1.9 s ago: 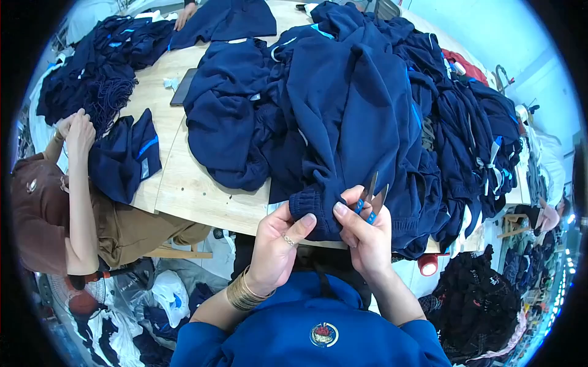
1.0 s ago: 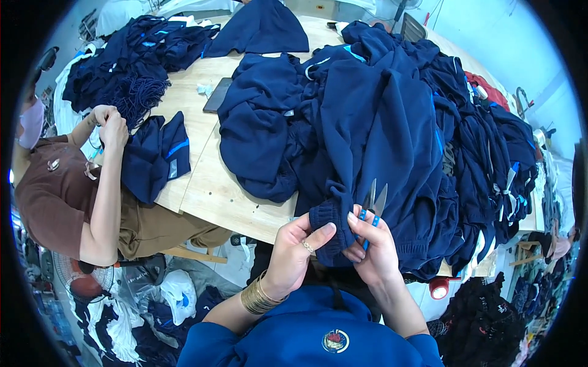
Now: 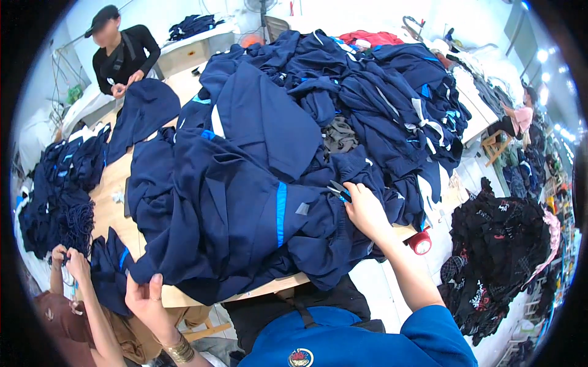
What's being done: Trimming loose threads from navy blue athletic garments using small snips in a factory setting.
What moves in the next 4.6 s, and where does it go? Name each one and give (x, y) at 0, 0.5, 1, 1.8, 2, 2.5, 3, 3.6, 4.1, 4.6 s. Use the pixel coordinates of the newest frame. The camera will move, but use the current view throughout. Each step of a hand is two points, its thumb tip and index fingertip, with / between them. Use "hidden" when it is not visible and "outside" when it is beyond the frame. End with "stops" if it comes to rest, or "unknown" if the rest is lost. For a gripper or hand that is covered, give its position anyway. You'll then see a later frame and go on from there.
blue thread snips: (342, 193) (345, 204) stops
navy track pants with blue stripes: (234, 216) (236, 214) (220, 213) (196, 223) (213, 197) (214, 196) (214, 215) (220, 235) (215, 205) (215, 205)
small white fabric strip: hidden hidden (327, 118) (173, 250) (162, 254) (161, 261) (152, 231) (164, 247) (173, 252) (223, 281)
left hand: (157, 272)/(146, 259) (173, 267)/(163, 257) (179, 261)/(173, 257) (158, 271)/(158, 260) (196, 266)/(185, 262) (218, 285)/(181, 246) (224, 289)/(199, 251) (163, 260)/(170, 244) (176, 266)/(180, 263) (246, 277)/(239, 257)
right hand: (345, 205)/(347, 184) (324, 134)/(322, 131) (336, 115)/(339, 119) (171, 238)/(172, 231) (164, 259)/(157, 258) (154, 270)/(151, 263) (153, 235)/(155, 229) (180, 227)/(179, 225) (172, 218)/(157, 197) (197, 285)/(192, 278)

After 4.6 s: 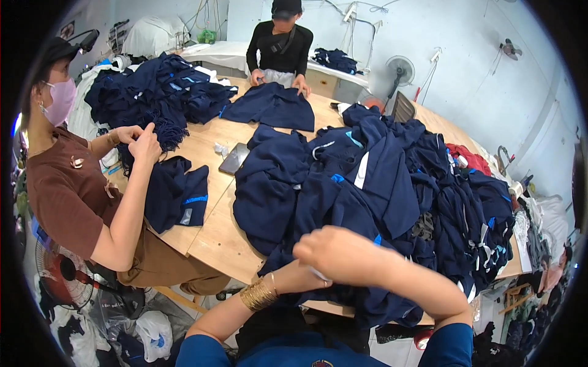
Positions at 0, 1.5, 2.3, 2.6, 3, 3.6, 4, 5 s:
small white fabric strip: (320, 274) (292, 256) (301, 257) (304, 257) (297, 266) (298, 263) (298, 261) (320, 270)
left hand: (328, 283)/(334, 266) (288, 259)/(288, 251) (298, 254)/(297, 253) (298, 260)/(299, 260) (301, 265)/(300, 266) (298, 271)/(300, 272) (298, 264)/(299, 267) (316, 271)/(320, 278)
right hand: (309, 264)/(311, 257) (301, 262)/(308, 254) (302, 267)/(303, 262) (288, 280)/(288, 274) (302, 259)/(301, 265) (298, 262)/(298, 271) (310, 260)/(304, 266) (322, 274)/(323, 273)

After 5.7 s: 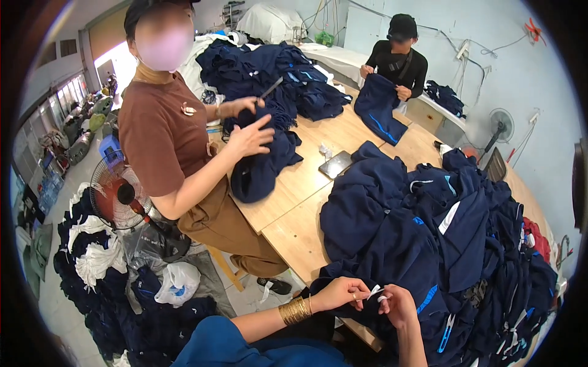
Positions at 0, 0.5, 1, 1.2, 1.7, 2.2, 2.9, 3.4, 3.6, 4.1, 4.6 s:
small white fabric strip: (375, 291) (368, 290) (376, 292) (361, 283) (361, 287) (373, 289) (372, 293) (377, 298) (371, 301) (367, 294) (367, 295)
left hand: (367, 292)/(368, 296) (366, 285)/(369, 288) (368, 299)/(368, 296) (365, 295)/(366, 296) (362, 300)/(360, 303) (366, 303)/(367, 299) (369, 296)/(371, 299) (370, 296)/(370, 298) (364, 300)/(362, 298) (371, 294)/(374, 285) (372, 295)/(373, 289)
right hand: (387, 287)/(385, 296) (369, 302)/(370, 308) (386, 281)/(379, 287) (374, 295)/(376, 288) (368, 306)/(368, 303) (372, 304)/(377, 300) (377, 302)/(382, 299) (382, 302)/(387, 302) (380, 307)/(387, 305) (376, 293)/(381, 290) (373, 295)/(377, 292)

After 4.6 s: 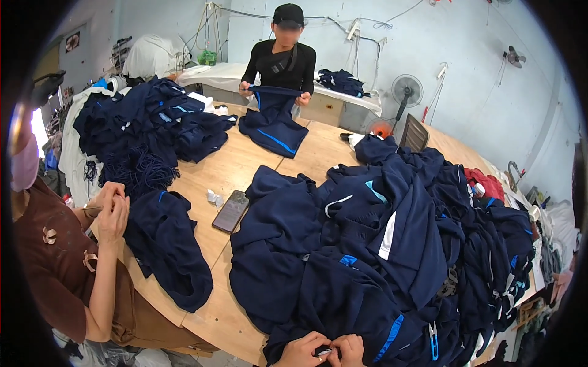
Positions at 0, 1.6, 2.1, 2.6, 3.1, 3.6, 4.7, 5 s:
blue thread snips: (434, 341) (434, 341) (434, 341) (434, 341) (432, 335) (479, 330) (521, 258) (537, 251)
navy track pants with blue stripes: (349, 305) hidden (544, 174) (522, 252) stops
navy track pants with elastic waistband: (423, 349) (423, 349) (423, 349) (423, 349) (423, 349) (423, 349) (435, 335) (430, 351)
left hand: (329, 349)/(327, 344) (346, 345)/(349, 332) (327, 346)/(337, 333) (335, 348)/(346, 334) (347, 332)/(352, 325) (422, 363)/(435, 341) (279, 290)/(302, 276) (255, 287)/(277, 271)

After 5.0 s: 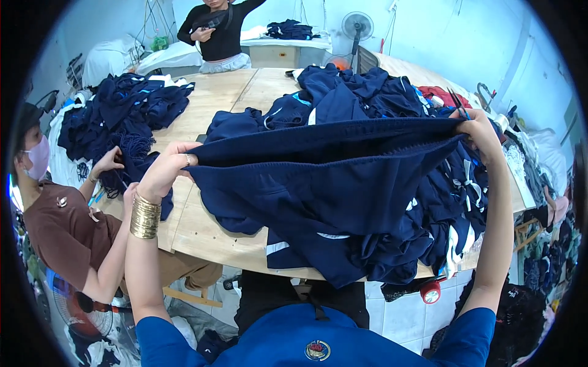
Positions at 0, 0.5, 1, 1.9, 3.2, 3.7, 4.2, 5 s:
blue thread snips: (460, 109) (483, 27) (476, 31) (460, 39) (384, 179) (385, 182) (386, 180) (350, 180)
navy track pants with elastic waistband: (326, 183) (351, 88) (343, 114) (326, 135) (309, 193) (315, 197) (315, 195) (302, 172)
left hand: (195, 162)/(211, 152) (201, 14)/(204, 22) (343, 31)/outside (188, 74)/(197, 77) (248, 199)/(250, 181) (248, 196)/(245, 186) (246, 196)/(243, 186) (309, 215)/(312, 204)
right hand: (458, 129)/(452, 124) (476, 37)/(472, 35) outside (463, 59)/(462, 62) (386, 184)/(385, 174) (383, 185)/(385, 177) (382, 185)/(384, 175) (348, 189)/(348, 166)

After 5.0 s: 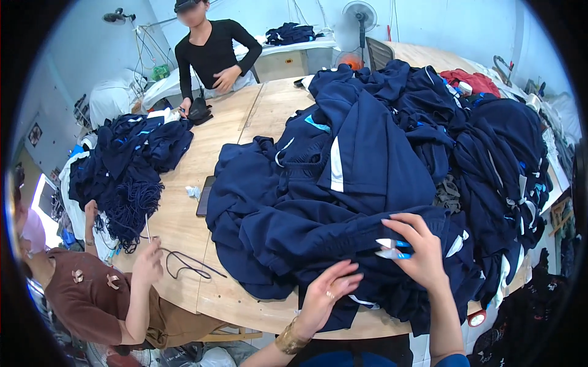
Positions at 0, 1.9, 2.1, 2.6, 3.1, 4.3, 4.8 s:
blue thread snips: (394, 250) (381, 292) (377, 293) (384, 286) (381, 288) (422, 282) (389, 316)
navy track pants with elastic waistband: (331, 237) (346, 249) (343, 251) (344, 246) (345, 248) (353, 253) (361, 255)
left hand: (345, 283)/(347, 264) (357, 280)/(363, 280) (355, 277)/(360, 281) (358, 277)/(364, 279) (357, 280)/(355, 286) (358, 280)/(358, 289) (358, 283)/(363, 295)
right hand: (391, 248)/(391, 222) (379, 282)/(377, 275) (379, 281)/(376, 277) (381, 281)/(384, 273) (383, 284)/(385, 277) (402, 282)/(406, 282) (382, 310)/(366, 313)

